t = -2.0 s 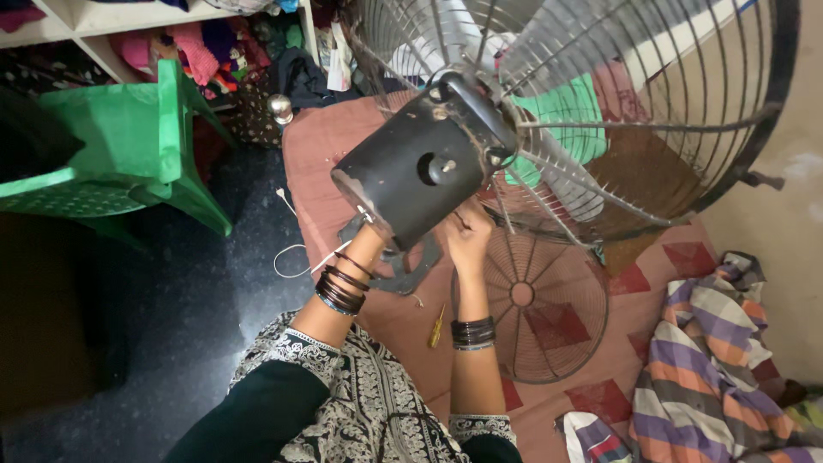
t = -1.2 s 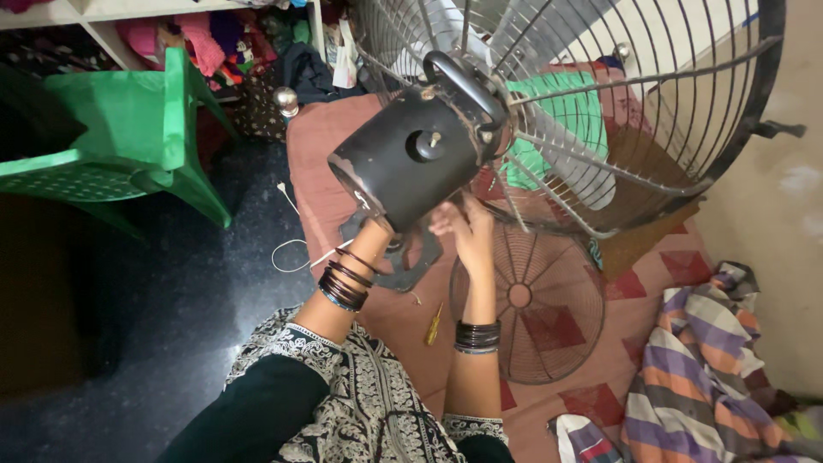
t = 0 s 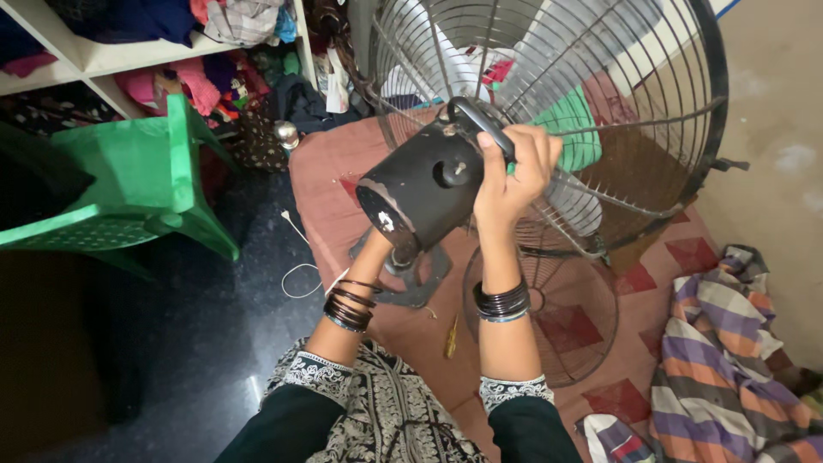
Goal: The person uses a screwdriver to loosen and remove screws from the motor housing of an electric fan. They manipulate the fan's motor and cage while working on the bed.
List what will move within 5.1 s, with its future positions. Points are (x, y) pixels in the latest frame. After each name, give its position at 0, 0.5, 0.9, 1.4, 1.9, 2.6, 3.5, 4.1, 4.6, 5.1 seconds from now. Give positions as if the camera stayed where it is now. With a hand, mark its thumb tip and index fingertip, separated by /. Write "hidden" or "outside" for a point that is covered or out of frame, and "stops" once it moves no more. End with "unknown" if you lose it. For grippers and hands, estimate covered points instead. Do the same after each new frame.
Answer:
black pedestal fan: (489, 148) (464, 142) (470, 144) (469, 142) (485, 139) (472, 145) (470, 148) (478, 154) (464, 137) (483, 145)
left hand: (469, 192)/(473, 157) (424, 262)/(425, 235) (414, 279)/(414, 254) (404, 284)/(410, 255) (411, 261)/(416, 222) (415, 242)/(420, 219) (418, 238)/(421, 237) (401, 240)/(404, 244) (410, 225)/(352, 149) (411, 185)/(382, 105)
right hand: (479, 130)/(494, 135) (471, 142)/(489, 139) (472, 147)/(488, 143) (464, 144)/(483, 143) (475, 133)/(493, 132) (460, 129)/(481, 128) (446, 129)/(469, 125) (456, 133)/(479, 131) (462, 122)/(480, 122) (452, 195)/(465, 183)

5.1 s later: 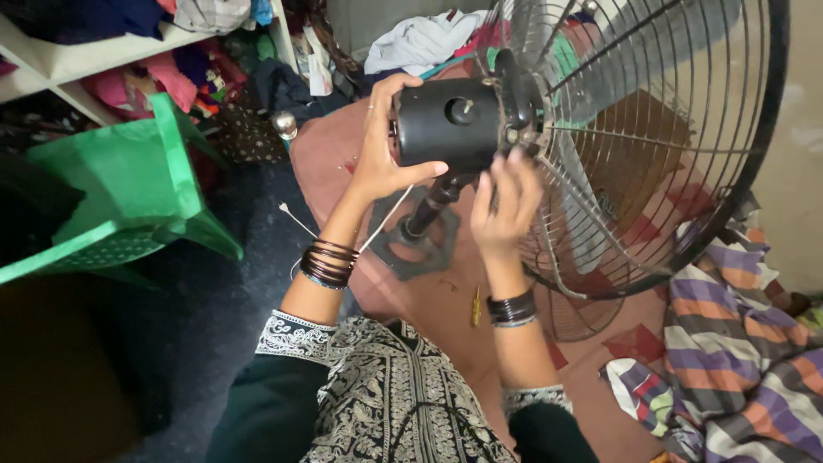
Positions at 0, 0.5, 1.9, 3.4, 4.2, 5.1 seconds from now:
left hand: (445, 166)/(412, 81) (430, 158)/(417, 72) (428, 156)/(416, 67) (433, 160)/(418, 70) stops
right hand: (485, 174)/(501, 159) (432, 188)/(455, 191) (467, 192)/(441, 198) (454, 192)/(454, 205) (453, 189)/(468, 203) (444, 185)/(459, 205)

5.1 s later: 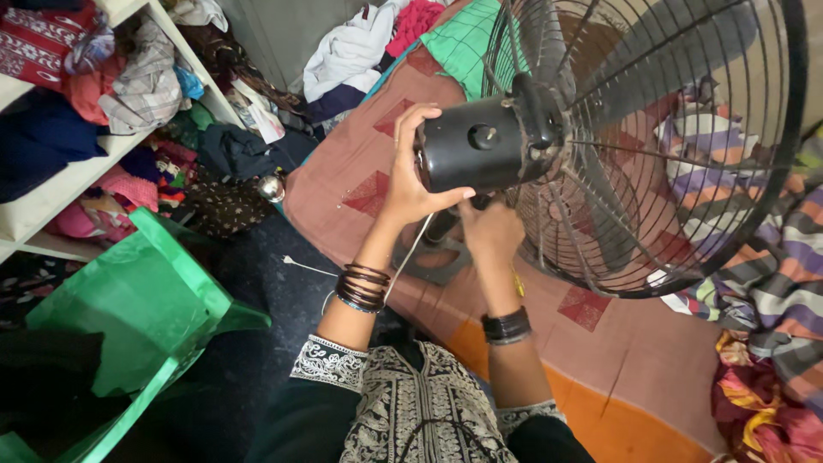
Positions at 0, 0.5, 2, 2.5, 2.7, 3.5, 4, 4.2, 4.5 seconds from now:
black pedestal fan: (543, 129) (544, 132) (545, 128) (545, 132) (545, 133) (546, 136) (542, 138) (542, 139) (541, 145)
left hand: (474, 190)/(433, 113) (478, 192)/(435, 115) (483, 194)/(435, 120) (487, 198)/(441, 120) (486, 201)/(443, 124) (489, 205)/(445, 128) stops
right hand: (466, 197)/(484, 210) (479, 188)/(475, 198) (477, 195)/(488, 198) (480, 200)/(479, 210) (480, 203)/(489, 206) (480, 202)/(478, 208) (484, 200)/(476, 205) (485, 199)/(476, 201) (475, 213)/(494, 200)

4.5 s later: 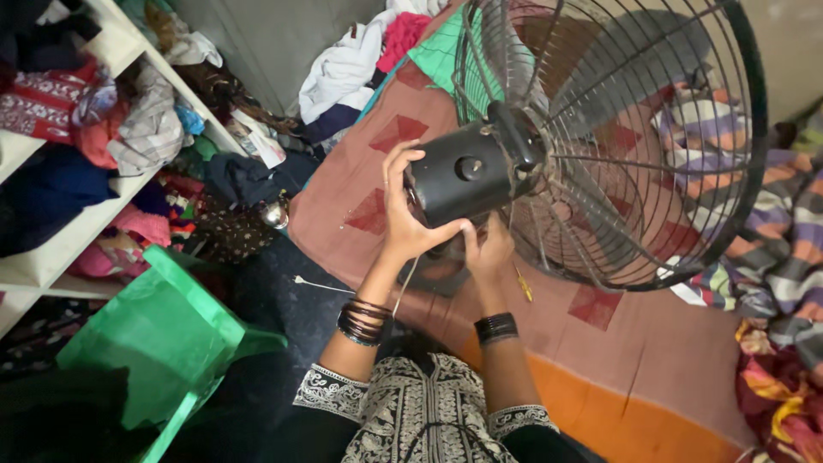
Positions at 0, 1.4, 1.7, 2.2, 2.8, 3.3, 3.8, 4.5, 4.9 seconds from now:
black pedestal fan: (521, 152) (532, 134) (540, 123) (528, 108) (534, 110) (535, 123) (547, 143) stops
left hand: (470, 220)/(419, 152) (491, 210)/(438, 152) (494, 199)/(441, 138) (482, 199)/(426, 139) (480, 205)/(431, 137) (476, 209)/(411, 143) (472, 248)/(429, 223) (496, 282)/(493, 262) (499, 299)/(496, 284)
right hand: (463, 224)/(481, 209) (465, 179)/(459, 164) (471, 193)/(466, 175) (463, 190)/(477, 184) (471, 178)/(473, 165) (472, 219)/(493, 186) (485, 248)/(496, 203) (497, 266)/(493, 243) (509, 286)/(506, 274)

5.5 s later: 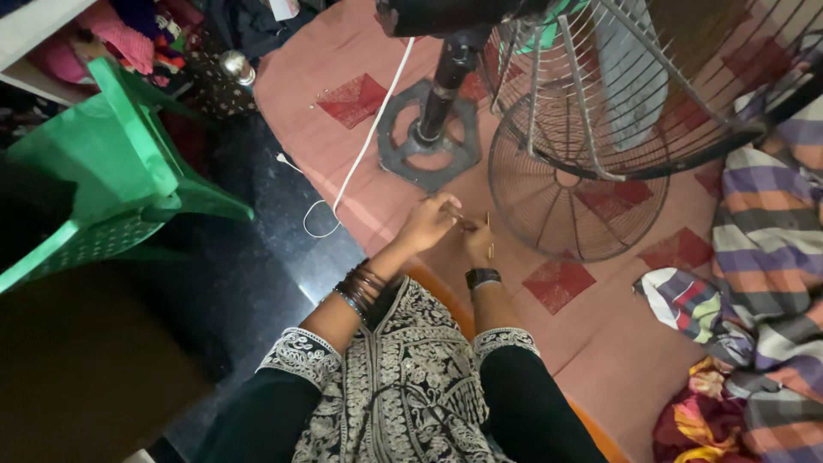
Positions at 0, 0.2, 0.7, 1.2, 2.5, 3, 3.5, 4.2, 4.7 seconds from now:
small metal screw: hidden hidden hidden hidden (469, 227) (434, 196) (371, 132) (384, 122) (400, 117)
left hand: (453, 216)/(456, 204) (455, 219)/(459, 207) (464, 221)/(467, 209) (469, 218)/(473, 205) (467, 213)/(471, 201) (399, 181)/(402, 177) (314, 114)/(313, 114) (317, 108)/(313, 102) (360, 94)/(357, 90)
right hand: (467, 220)/(460, 212) (463, 220)/(461, 214) (460, 220)/(463, 217) (465, 219)/(465, 219) (465, 224)/(475, 227) (432, 190)/(440, 190) (371, 126)/(373, 125) (383, 118)/(386, 117) (403, 117)/(403, 110)

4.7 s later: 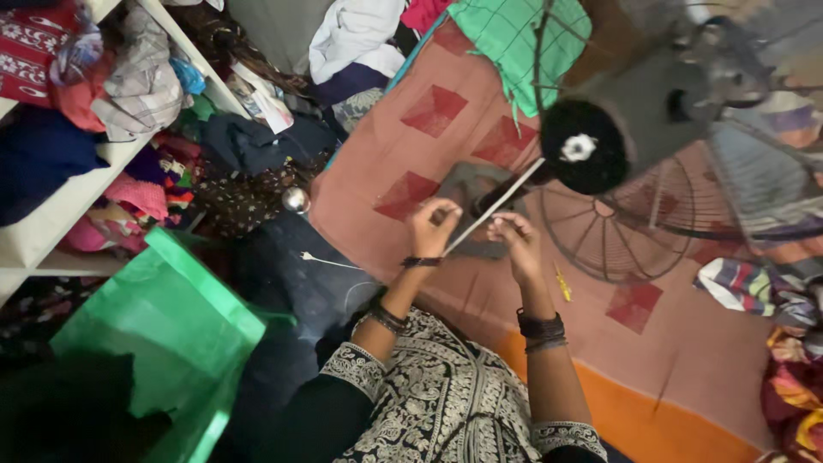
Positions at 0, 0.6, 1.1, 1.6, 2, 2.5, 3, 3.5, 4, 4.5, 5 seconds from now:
black pedestal fan: (682, 103) (682, 103) (682, 103) (682, 103) (682, 103) (682, 103) (682, 103) (682, 103) (710, 89) (753, 90) (742, 99)
small metal screw: (496, 221) (584, 231) (570, 193) hidden hidden hidden hidden hidden hidden hidden hidden
left hand: (457, 212)/(452, 209) (570, 227)/(569, 223) (564, 192)/(563, 185) (557, 181)/(556, 173) (562, 179)/(563, 170) (572, 183)/(573, 174) (574, 166)/(561, 130) (556, 163)/(555, 141) (585, 177)/(560, 111) (623, 177)/(650, 66) (615, 163)/(637, 51)
right hand: (501, 221)/(496, 214) (597, 237)/(596, 230) (578, 196)/(578, 191) (569, 181)/(567, 185) (572, 179)/(574, 178) (577, 182)/(579, 182) (579, 177)/(580, 182) (577, 174)/(575, 178) (577, 180)/(580, 176) (572, 189)/(574, 187) (574, 180)/(575, 180)

